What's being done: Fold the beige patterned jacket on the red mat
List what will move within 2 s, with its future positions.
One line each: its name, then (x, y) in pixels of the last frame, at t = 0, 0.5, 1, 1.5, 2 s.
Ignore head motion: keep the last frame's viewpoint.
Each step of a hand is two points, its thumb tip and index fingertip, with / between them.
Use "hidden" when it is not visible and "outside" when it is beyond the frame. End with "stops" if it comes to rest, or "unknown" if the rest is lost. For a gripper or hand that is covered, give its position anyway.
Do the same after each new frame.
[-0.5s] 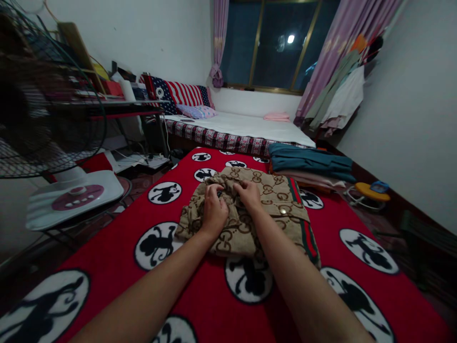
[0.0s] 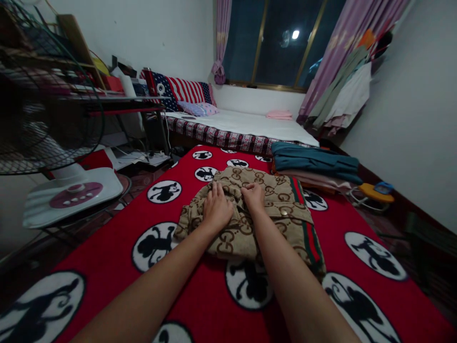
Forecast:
left hand: (227, 201)/(220, 184) (229, 201)/(228, 187) stops
right hand: (244, 190)/(244, 189) (241, 192)/(241, 188) (234, 172)/(241, 155) (227, 174)/(227, 173) (244, 188)/(239, 181)

